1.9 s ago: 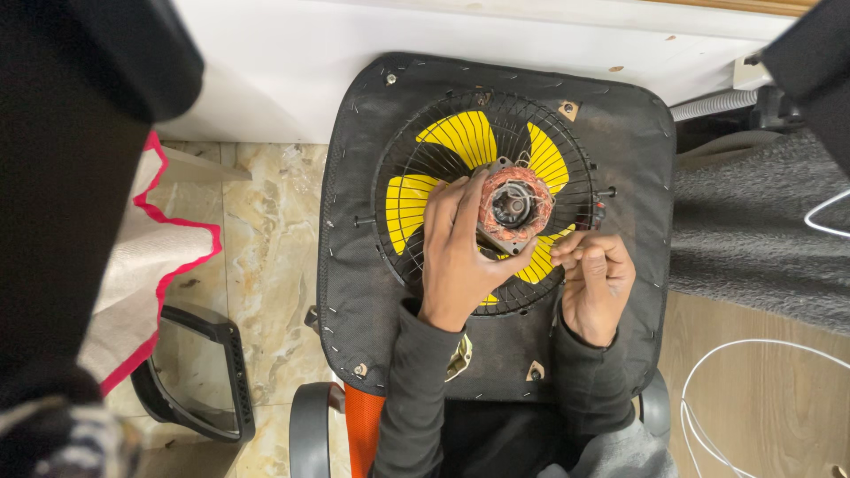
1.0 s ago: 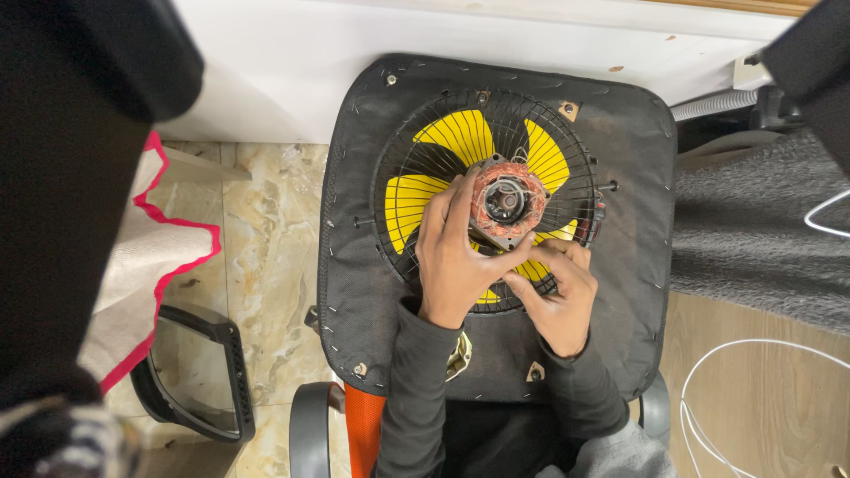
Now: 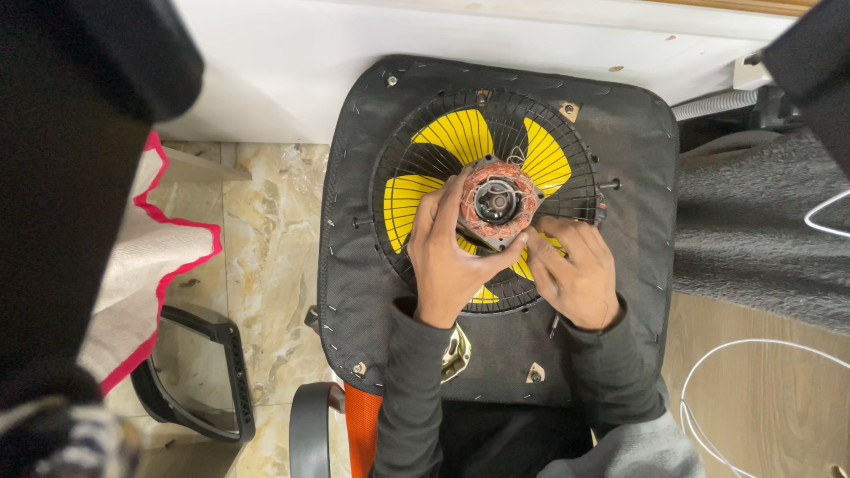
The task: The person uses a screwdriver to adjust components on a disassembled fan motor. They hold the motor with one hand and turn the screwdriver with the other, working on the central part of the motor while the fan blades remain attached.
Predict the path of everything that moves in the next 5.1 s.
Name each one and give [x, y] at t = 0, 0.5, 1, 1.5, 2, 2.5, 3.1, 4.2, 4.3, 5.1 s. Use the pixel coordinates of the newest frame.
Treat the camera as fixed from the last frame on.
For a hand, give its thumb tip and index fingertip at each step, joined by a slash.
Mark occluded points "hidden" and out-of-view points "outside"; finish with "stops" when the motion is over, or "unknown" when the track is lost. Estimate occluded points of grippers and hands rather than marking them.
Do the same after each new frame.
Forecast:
right hand: [536, 251]/[531, 232] [538, 238]/[543, 230] [538, 225]/[547, 216] [538, 247]/[534, 231] [539, 235]/[542, 228] [541, 234]/[546, 227] [541, 222]/[547, 214] [553, 225]/[553, 214] [556, 228]/[552, 215] [531, 250]/[534, 237]

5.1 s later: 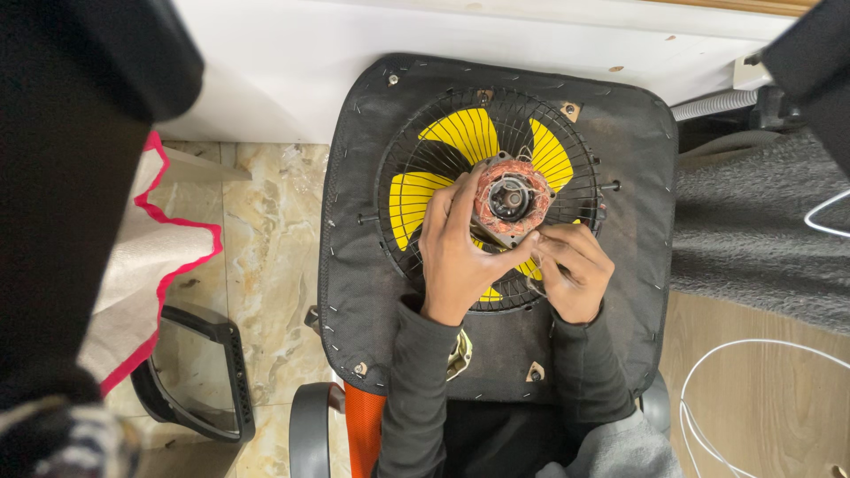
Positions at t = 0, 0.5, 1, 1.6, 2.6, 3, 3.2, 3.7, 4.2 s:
right hand: [533, 248]/[536, 235] [533, 255]/[545, 247] [547, 231]/[556, 224] [537, 242]/[540, 231] [536, 235]/[549, 227] [545, 228]/[557, 212] [548, 229]/[565, 229] [552, 230]/[559, 220] [541, 233]/[548, 223]

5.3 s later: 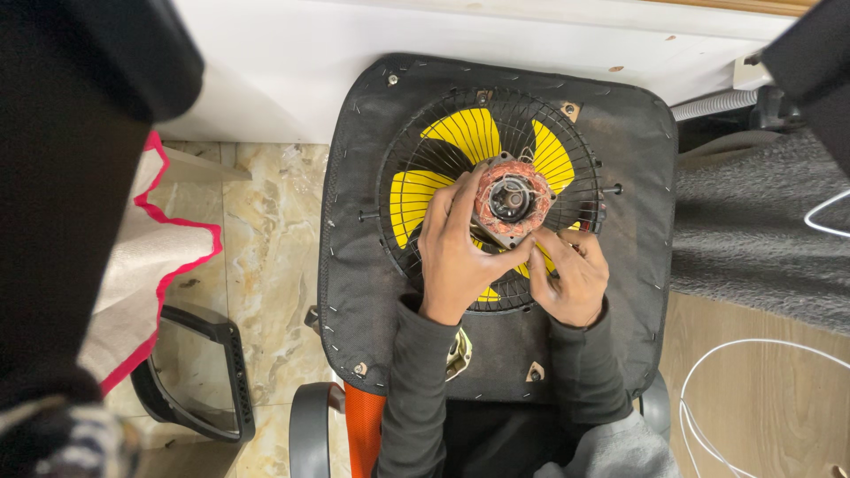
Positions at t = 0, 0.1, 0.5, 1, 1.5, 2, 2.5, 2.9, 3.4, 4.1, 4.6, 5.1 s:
red and black screwdriver: hidden hidden [582, 250] [583, 250] [683, 253] [656, 231] [672, 238] [662, 250] [643, 251] [715, 247] [682, 236] [675, 262]
right hand: [537, 247]/[540, 230] [540, 248]/[544, 232] [606, 210]/[620, 205] [578, 234]/[606, 195] [753, 225]/[749, 192] [708, 249]/[747, 220] [724, 259]/[771, 235] [708, 273]/[778, 254] [651, 281]/[725, 227] [718, 264]/[773, 217] [663, 248]/[705, 207] [663, 278]/[711, 232]

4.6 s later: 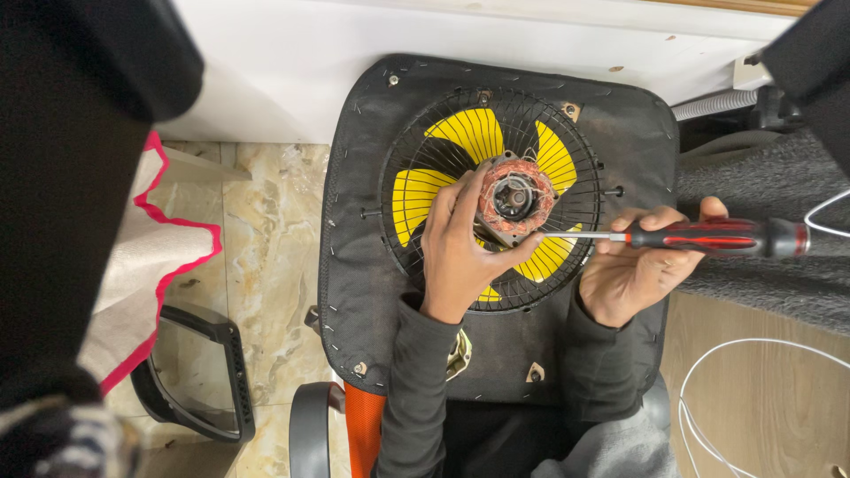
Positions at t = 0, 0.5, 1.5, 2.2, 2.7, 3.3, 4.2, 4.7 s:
red and black screwdriver: [684, 236] [677, 261] [670, 264] [710, 280] [688, 263] [679, 260] [659, 241] [710, 255]
right hand: [664, 248]/[707, 207] [665, 278]/[712, 232] [649, 283]/[695, 234] [624, 268]/[647, 242] [604, 263]/[625, 235] [600, 258]/[620, 230] [579, 240]/[595, 213] [627, 256]/[645, 228]

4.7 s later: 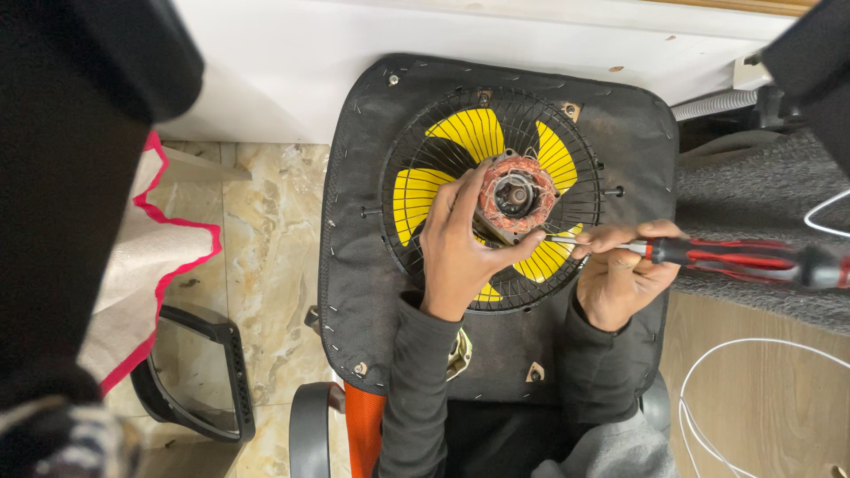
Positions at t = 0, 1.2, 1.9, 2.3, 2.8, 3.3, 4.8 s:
red and black screwdriver: [711, 255] [677, 258] [678, 276] [686, 277] [680, 260] [683, 193] [582, 208]
right hand: [628, 256]/[646, 228] [593, 258]/[611, 231] [595, 264]/[617, 240] [601, 268]/[624, 244] [604, 252]/[624, 228] [628, 218]/[636, 202] [617, 235]/[625, 235]

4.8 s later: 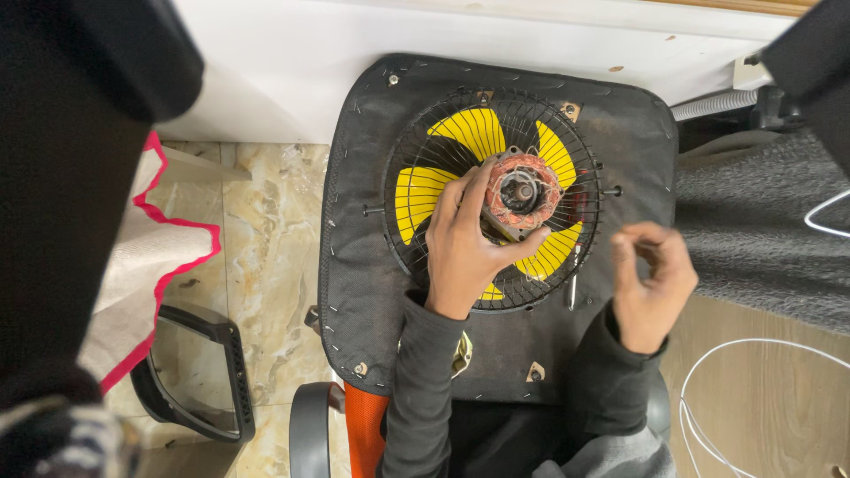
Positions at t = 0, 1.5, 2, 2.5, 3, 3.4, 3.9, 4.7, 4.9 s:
right hand: [617, 234]/[625, 234] [555, 222]/[558, 214] [550, 229]/[558, 222] [550, 231]/[550, 226] [546, 233]/[552, 219] [547, 231]/[555, 226] [546, 245]/[552, 238] [547, 233]/[550, 229] [543, 234]/[548, 229]

